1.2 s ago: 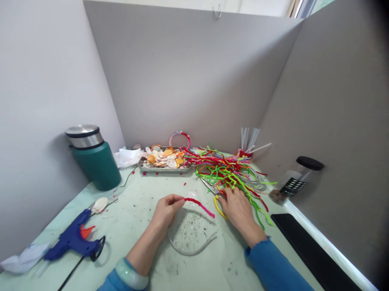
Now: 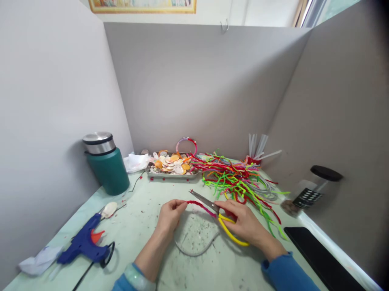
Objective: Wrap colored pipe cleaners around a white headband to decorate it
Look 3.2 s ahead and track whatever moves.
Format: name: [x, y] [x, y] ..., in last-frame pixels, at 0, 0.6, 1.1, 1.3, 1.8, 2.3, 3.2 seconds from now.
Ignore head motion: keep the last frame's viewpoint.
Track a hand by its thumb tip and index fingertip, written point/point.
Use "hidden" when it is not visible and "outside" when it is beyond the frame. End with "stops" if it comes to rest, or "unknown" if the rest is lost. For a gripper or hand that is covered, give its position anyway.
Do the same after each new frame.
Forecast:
white headband partly wrapped in red and pink pipe cleaners: [196, 228] [195, 227] [195, 228] [195, 228] [195, 228] [199, 237] [198, 246]
scissors with yellow and red handles: [221, 214] [219, 218] [218, 217] [219, 218] [222, 210] [228, 206] [228, 206]
left hand: [188, 202]/[187, 205] [188, 202]/[187, 205] [186, 202]/[186, 206] [187, 202]/[187, 206] [187, 203]/[186, 206] [195, 208]/[196, 212] [197, 212]/[196, 219]
right hand: [225, 218]/[215, 205] [224, 221]/[213, 210] [224, 221]/[213, 209] [224, 222]/[213, 211] [227, 214]/[221, 202] [212, 215]/[209, 212] [207, 220]/[206, 226]

